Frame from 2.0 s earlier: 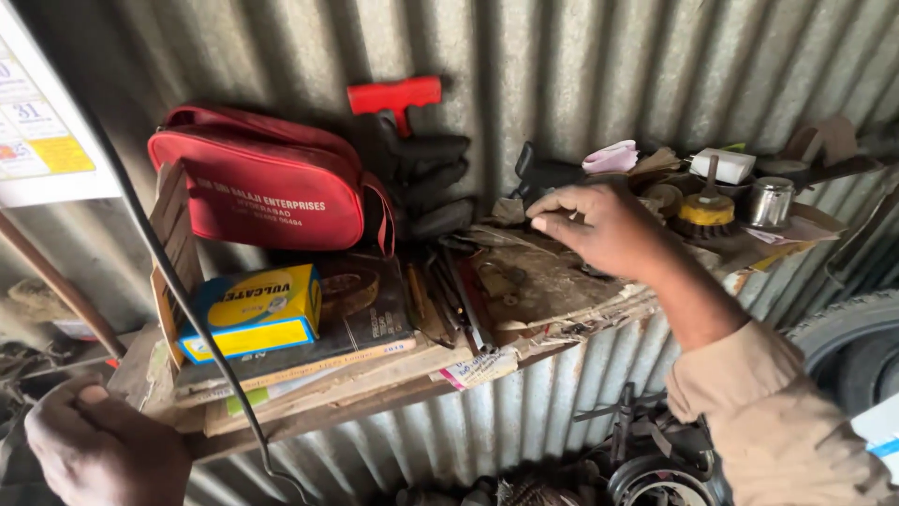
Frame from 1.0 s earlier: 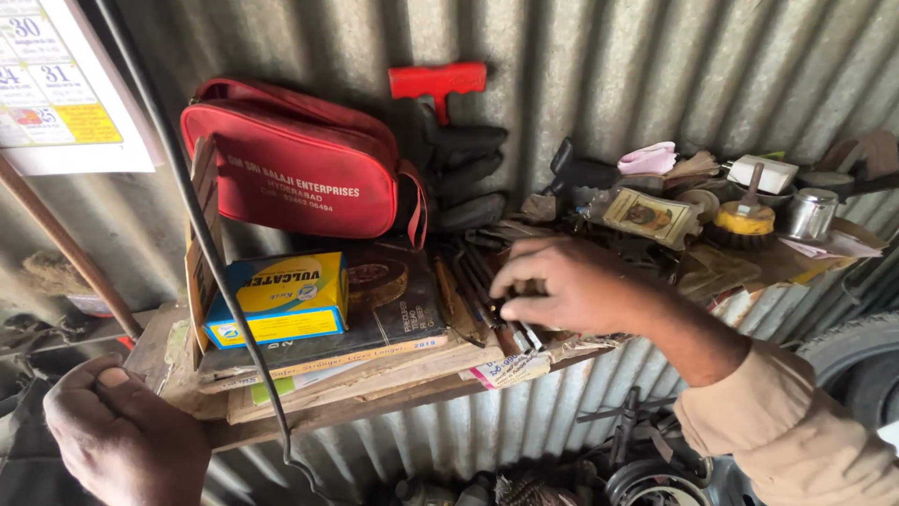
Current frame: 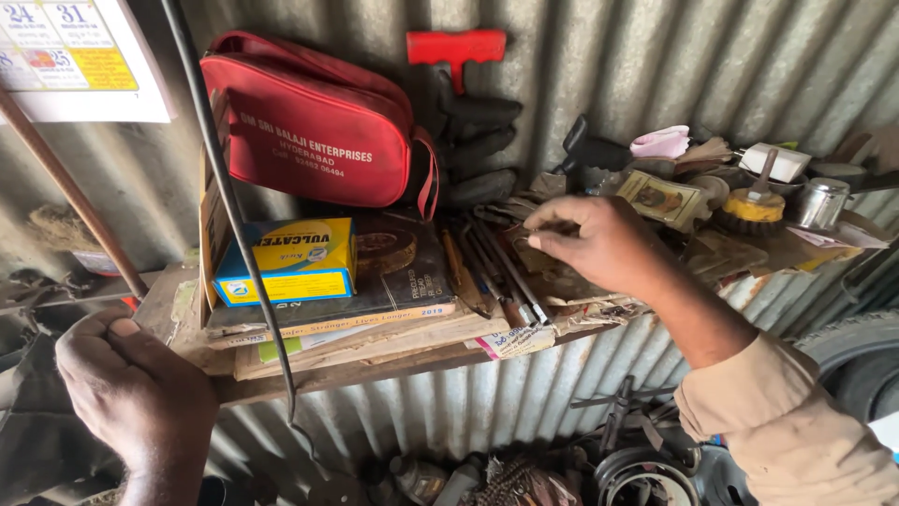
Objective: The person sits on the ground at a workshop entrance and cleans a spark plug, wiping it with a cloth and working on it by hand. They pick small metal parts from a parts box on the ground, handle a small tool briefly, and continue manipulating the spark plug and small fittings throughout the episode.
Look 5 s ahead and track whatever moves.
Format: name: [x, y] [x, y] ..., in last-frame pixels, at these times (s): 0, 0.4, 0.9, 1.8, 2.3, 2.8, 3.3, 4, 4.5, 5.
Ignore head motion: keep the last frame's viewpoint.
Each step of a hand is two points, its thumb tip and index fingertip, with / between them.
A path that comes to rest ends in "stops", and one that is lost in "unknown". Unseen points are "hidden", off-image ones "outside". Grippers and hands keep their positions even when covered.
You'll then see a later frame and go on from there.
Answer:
left hand: [125, 340]/[129, 333] [130, 338]/[132, 331] [144, 330]/[136, 326] [180, 443]/[180, 426] unknown
right hand: [534, 242]/[532, 231] [514, 285]/[510, 276] [506, 293]/[493, 272] unknown

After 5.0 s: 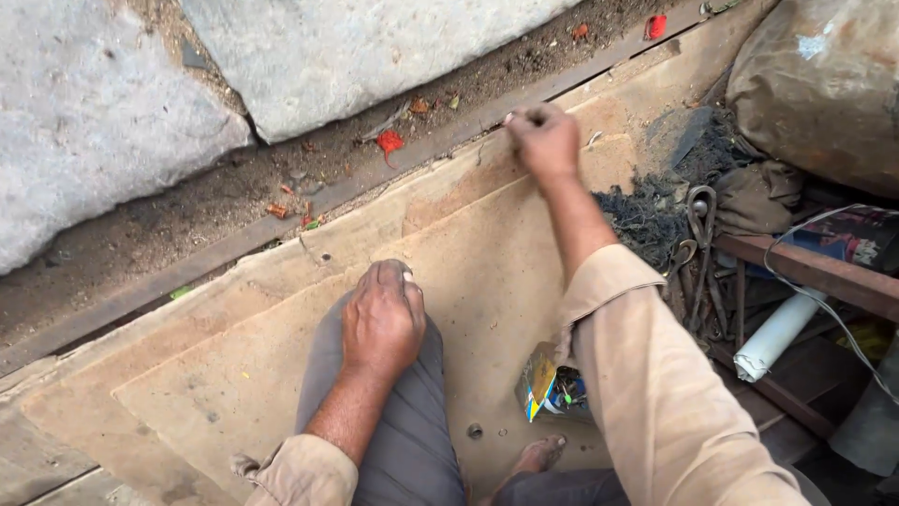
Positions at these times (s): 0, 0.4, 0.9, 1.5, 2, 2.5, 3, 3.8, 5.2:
small thin metal pin: hidden [521, 164] [520, 134] [502, 121] [506, 106] hidden hidden hidden outside
left hand: [408, 283]/[401, 274] [402, 282]/[395, 275] [401, 281]/[394, 274] [399, 283]/[395, 275] [402, 281]/[395, 270] [403, 280]/[397, 270] [403, 278]/[396, 270] [402, 279]/[392, 274] [421, 404]/[412, 395]
right hand: [509, 120]/[511, 122] [535, 153]/[532, 151] [517, 138]/[521, 131] [502, 129]/[502, 119] [509, 113]/[514, 101] [515, 113]/[514, 101] [513, 110]/[511, 98] [553, 283]/[539, 260] outside/[571, 503]

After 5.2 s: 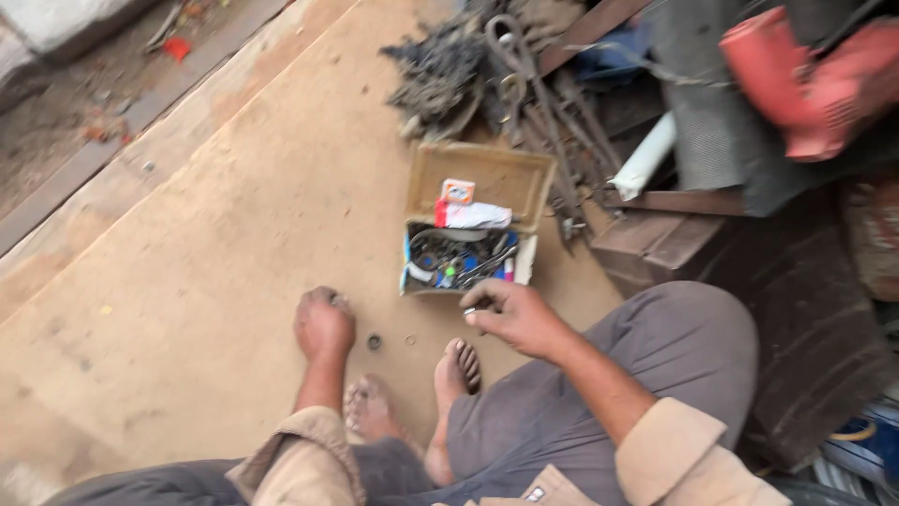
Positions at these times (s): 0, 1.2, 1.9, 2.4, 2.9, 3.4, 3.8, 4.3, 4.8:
metal spark plug: [334, 297] [341, 438] [341, 438] hidden hidden hidden [333, 309] [332, 284] [405, 410]
small thin metal pin: [471, 308] [491, 344] hidden hidden hidden hidden hidden hidden hidden
left hand: [342, 300]/[334, 297] [495, 371]/[493, 362] [294, 377]/[280, 377] [372, 387]/[358, 381] [397, 350]/[409, 362] [390, 311]/[399, 319] [339, 326]/[320, 308] [343, 293]/[329, 286] [404, 453]/[398, 362]
right hand: [470, 321]/[465, 310] [502, 331]/[490, 327] [724, 276]/[733, 285] [669, 277]/[670, 258] [412, 368]/[399, 350] [424, 320]/[426, 317] [442, 269]/[443, 266] [430, 267]/[428, 270] [431, 281]/[427, 281]

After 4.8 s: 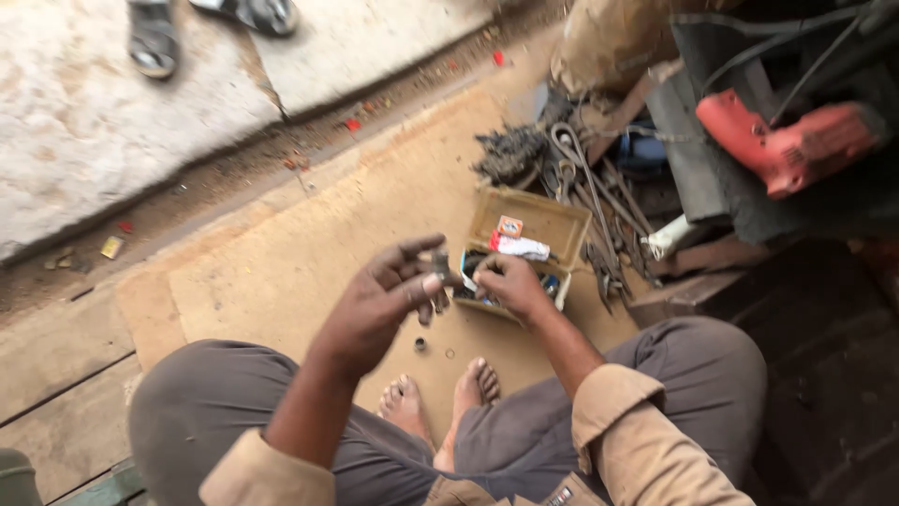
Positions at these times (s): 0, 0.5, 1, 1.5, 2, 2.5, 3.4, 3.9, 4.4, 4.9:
metal spark plug: [440, 277] [396, 284] [389, 286] [389, 296] [385, 283] [412, 307] [426, 304] [434, 299] [426, 288] [413, 257]
small thin metal pin: hidden [472, 298] [464, 304] [456, 301] [445, 297] [431, 292] [444, 302] [432, 284] [454, 265] hidden
left hand: [434, 281]/[442, 244] [367, 262]/[412, 256] [372, 262]/[406, 260] [380, 259]/[408, 256] [371, 270]/[398, 264] [405, 282]/[432, 253] [413, 300]/[450, 262] [412, 296]/[442, 254] [419, 295]/[437, 260] [422, 271]/[431, 251]
right hand: [478, 275]/[476, 277] [479, 291]/[477, 291] [474, 296]/[469, 296] [482, 319]/[487, 318] [511, 279]/[513, 281] [448, 310]/[448, 301] [456, 302]/[450, 296] [447, 288]/[439, 279] [470, 270]/[465, 261] [538, 226]/[545, 217]

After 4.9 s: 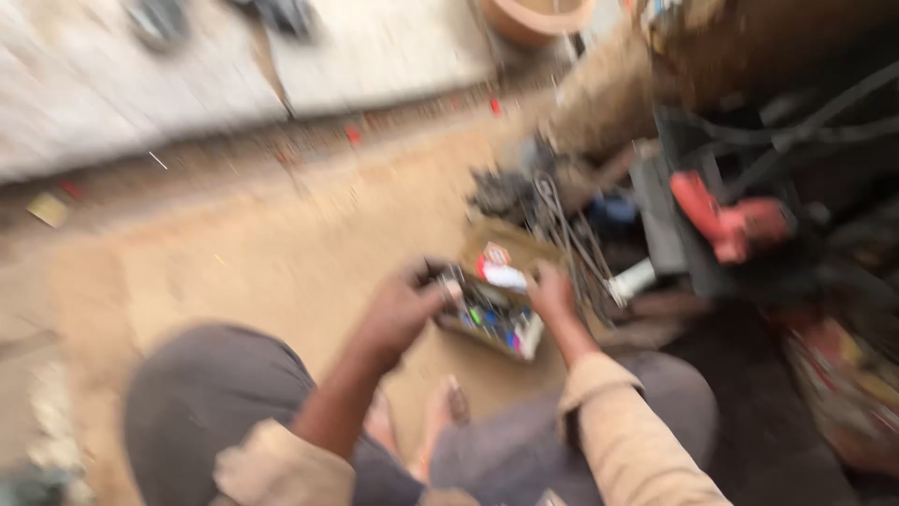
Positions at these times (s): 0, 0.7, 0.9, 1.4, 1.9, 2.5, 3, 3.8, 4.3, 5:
metal spark plug: [447, 278] [463, 290] [468, 294] [467, 292] [474, 296] [474, 299] [472, 303] [476, 303] [460, 296] hidden
left hand: [455, 291]/[460, 276] [462, 295]/[469, 285] [467, 297]/[475, 282] [454, 290]/[478, 282] [457, 297]/[482, 287] [463, 299]/[489, 284] [465, 304]/[482, 295] [469, 304]/[486, 295] [451, 295]/[467, 294] [496, 404]/[544, 411]
right hand: [527, 276]/[534, 269] [531, 275]/[527, 274] [524, 280]/[518, 276] [491, 298]/[490, 286] [494, 304]/[496, 291] [484, 314]/[489, 301] [485, 312]/[490, 299] [491, 312]/[491, 293] [547, 271]/[541, 260] [543, 295]/[551, 301]

